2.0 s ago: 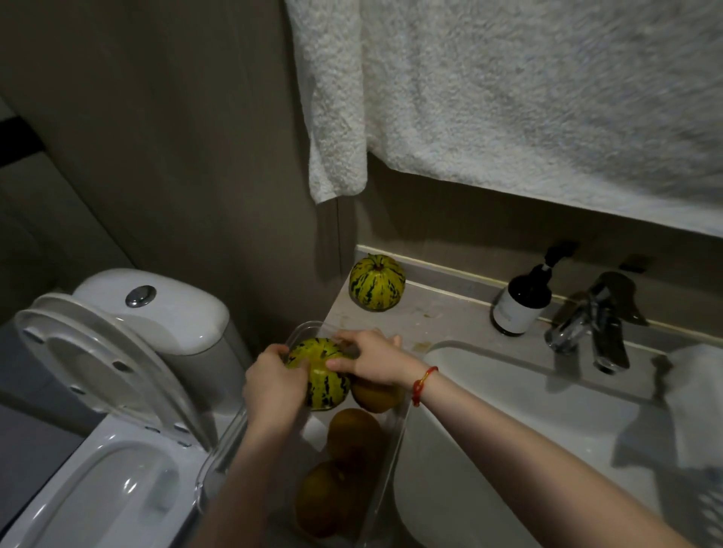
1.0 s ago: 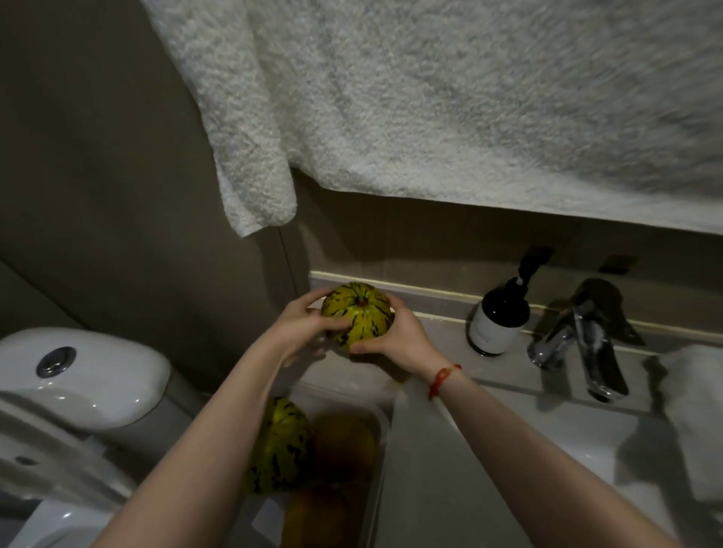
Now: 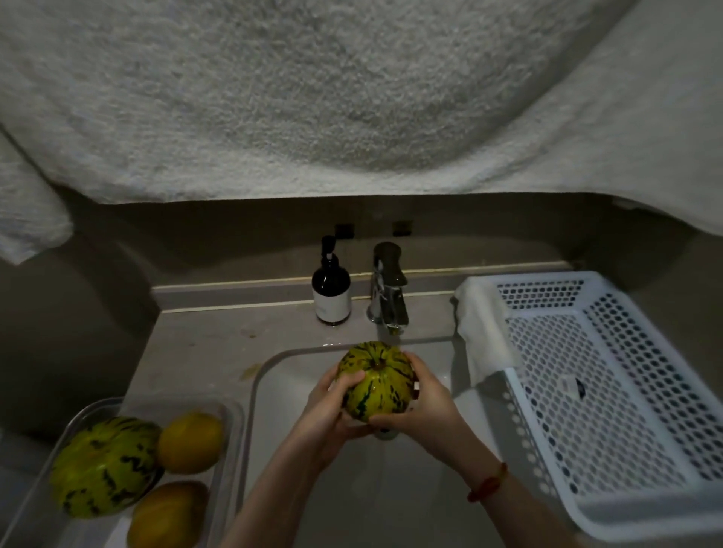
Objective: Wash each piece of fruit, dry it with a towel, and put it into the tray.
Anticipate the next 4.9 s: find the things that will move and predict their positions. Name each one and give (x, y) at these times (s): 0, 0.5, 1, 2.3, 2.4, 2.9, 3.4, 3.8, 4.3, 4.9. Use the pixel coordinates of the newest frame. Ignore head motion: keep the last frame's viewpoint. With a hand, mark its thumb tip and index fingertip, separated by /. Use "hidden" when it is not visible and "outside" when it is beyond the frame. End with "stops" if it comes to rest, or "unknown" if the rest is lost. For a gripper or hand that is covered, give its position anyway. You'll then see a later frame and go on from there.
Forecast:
small striped green-yellow melon: (376, 380) (371, 381) (383, 375) (392, 372) (399, 379) (382, 377) (377, 370) (382, 375) (389, 373) (390, 376)
left hand: (368, 373)/(365, 362) (355, 375)/(359, 368) (369, 368)/(371, 362) (368, 338)/(376, 346) (375, 344)/(381, 348) (366, 339)/(396, 360) (352, 348)/(369, 351) (362, 336)/(369, 344) (386, 344)/(387, 347) (380, 344)/(388, 351)
right hand: (364, 419)/(386, 349) (407, 261)/(400, 293) (399, 257)/(392, 267) (388, 356)/(393, 339) (396, 351)/(398, 344) (373, 366)/(388, 342) (394, 336)/(385, 347) (383, 349)/(379, 346) (410, 353)/(390, 363) (408, 351)/(383, 355)

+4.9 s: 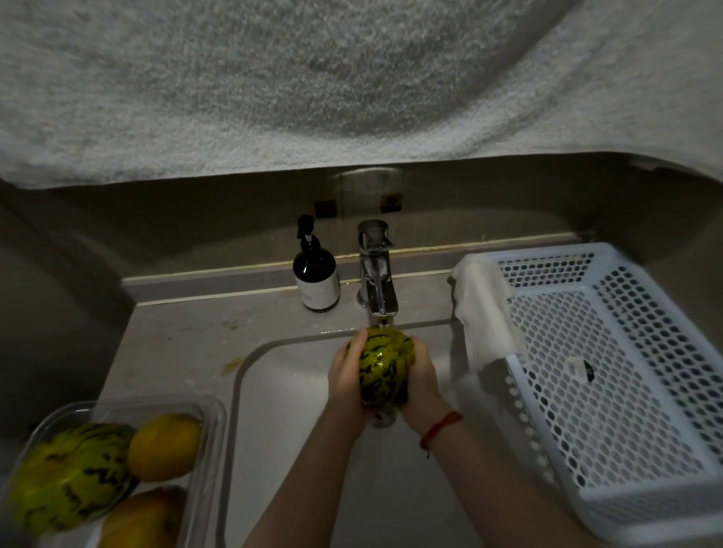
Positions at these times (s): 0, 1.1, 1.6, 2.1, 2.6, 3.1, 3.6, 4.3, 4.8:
small striped green-yellow melon: (382, 365) (379, 365) (382, 365) (375, 369) (368, 370) (374, 373) (369, 365) (372, 377) (346, 384)
left hand: (369, 333)/(380, 338) (367, 333)/(392, 358) (383, 346)/(370, 322) (355, 342)/(384, 377) (359, 336)/(365, 336) (351, 338)/(386, 363) (354, 334)/(391, 349) (349, 341)/(386, 358) (324, 350)/(360, 358)
right hand: (401, 338)/(375, 342) (381, 348)/(384, 332) (387, 329)/(363, 354) (370, 362)/(372, 333) (378, 329)/(364, 348) (363, 349)/(369, 345) (362, 369)/(384, 329) (397, 285)/(383, 258) (396, 355)/(401, 357)

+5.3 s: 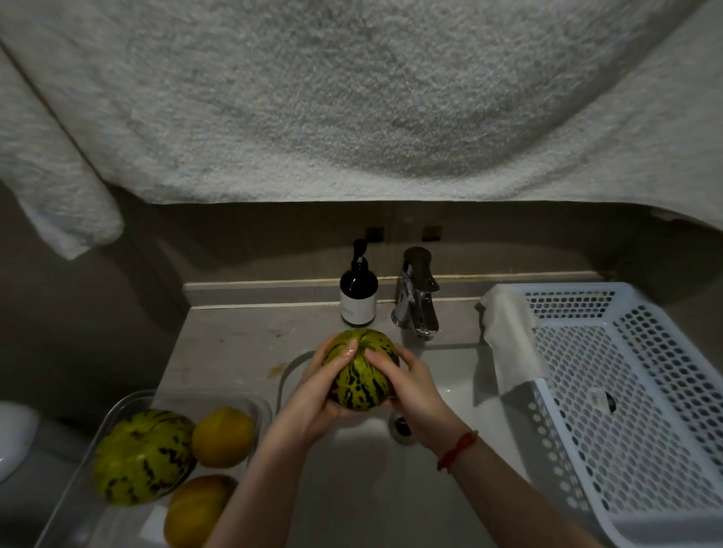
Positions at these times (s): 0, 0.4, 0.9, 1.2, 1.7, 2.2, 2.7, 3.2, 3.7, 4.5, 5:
small striped green-yellow melon: (360, 368) (340, 320) (344, 299) (344, 298) (347, 299) (342, 353) (358, 364) (395, 384) (423, 384) (423, 398) (432, 391)
left hand: (357, 344)/(355, 331) (326, 293)/(328, 293) (336, 273)/(327, 275) (335, 272)/(326, 275) (333, 273)/(339, 280) (323, 319)/(349, 322) (336, 338)/(372, 348) (376, 350)/(401, 359) (439, 433)/(430, 314) (410, 353)/(420, 358) (411, 358)/(410, 347)
right hand: (363, 352)/(368, 345) (356, 241)/(365, 258) (352, 247)/(359, 245) (353, 250)/(357, 246) (353, 244)/(365, 235) (341, 320)/(333, 296) (351, 403)/(342, 367) (386, 348)/(381, 336) (438, 356)/(406, 351) (423, 368)/(421, 345) (460, 363)/(421, 364)

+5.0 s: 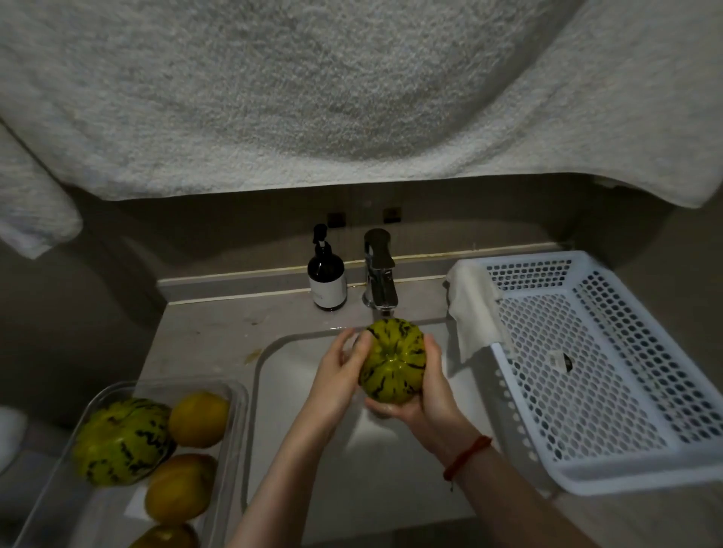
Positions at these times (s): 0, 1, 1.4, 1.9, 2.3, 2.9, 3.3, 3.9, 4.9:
small striped green-yellow melon: (392, 360) (389, 387) (364, 393) (383, 388) (368, 381) (381, 374) (379, 375) (388, 391) (375, 388)
left hand: (367, 330)/(370, 322) (376, 349)/(380, 355) (350, 349)/(378, 369) (352, 350)/(375, 357) (345, 346)/(366, 354) (383, 348)/(387, 352) (358, 343)/(400, 351) (364, 345)/(389, 363) (363, 357)/(402, 362)
right hand: (417, 333)/(384, 338) (399, 345)/(389, 346) (348, 381)/(354, 350) (390, 347)/(378, 361) (363, 355)/(371, 341) (422, 345)/(398, 344) (357, 401)/(349, 362) (398, 362)/(395, 349) (366, 362)/(363, 351)

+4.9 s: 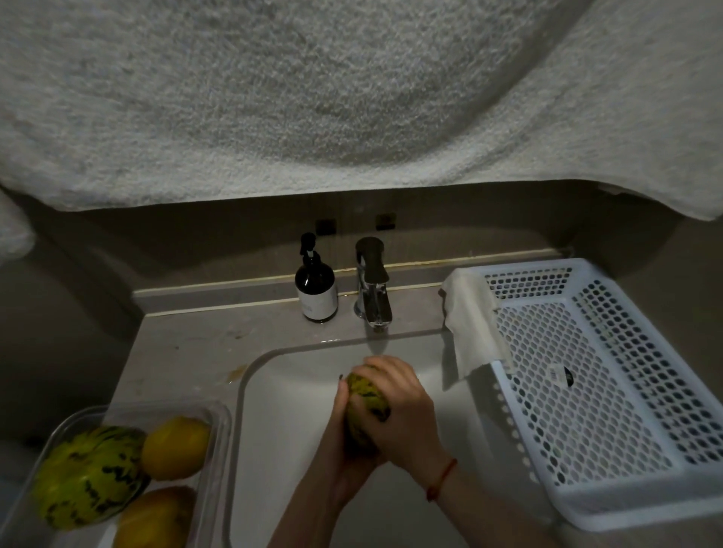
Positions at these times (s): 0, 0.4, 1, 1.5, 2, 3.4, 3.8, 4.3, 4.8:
small striped green-yellow melon: (367, 412) (380, 394) (366, 401) (339, 384) (329, 380) (341, 378) (376, 371) (403, 384) (358, 367)
left hand: (355, 379)/(396, 383) (366, 364)/(404, 374) (372, 368)/(373, 361) (328, 352)/(354, 366) (309, 349)/(339, 359) (321, 346)/(352, 356) (369, 341)/(372, 340) (396, 335)/(404, 348) (341, 332)/(365, 342)
right hand: (358, 385)/(354, 372) (390, 355)/(377, 349) (378, 370)/(381, 383) (375, 292)/(369, 305) (368, 281)/(366, 280) (398, 294)/(396, 299) (384, 329)/(365, 349) (416, 361)/(404, 365) (363, 329)/(357, 332)

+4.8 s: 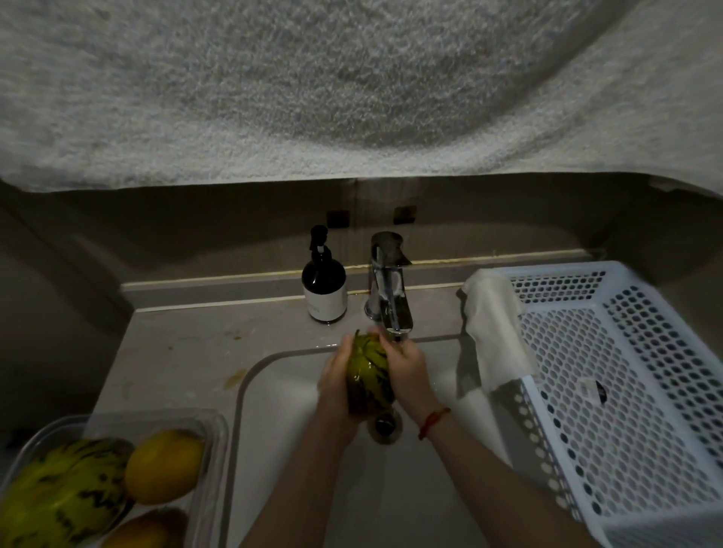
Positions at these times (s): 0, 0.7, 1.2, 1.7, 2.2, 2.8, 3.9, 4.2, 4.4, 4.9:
small striped green-yellow melon: (369, 375) (398, 377) (425, 384) (383, 379) (370, 384) (387, 387) (387, 384) (392, 376) (391, 378) (394, 381)
left hand: (352, 337)/(377, 347) (414, 345)/(404, 344) (421, 333)/(427, 344) (384, 336)/(389, 342) (344, 361)/(381, 363) (371, 340)/(386, 340) (384, 353)/(382, 341) (389, 343)/(389, 344) (386, 343)/(386, 348) (389, 339)/(395, 349)
right hand: (375, 334)/(369, 337) (415, 342)/(380, 349) (449, 359)/(409, 367) (405, 345)/(389, 346) (387, 342)/(377, 361) (386, 348)/(370, 362) (387, 341)/(367, 360) (408, 351)/(394, 349) (400, 365)/(408, 355) (410, 334)/(396, 357)

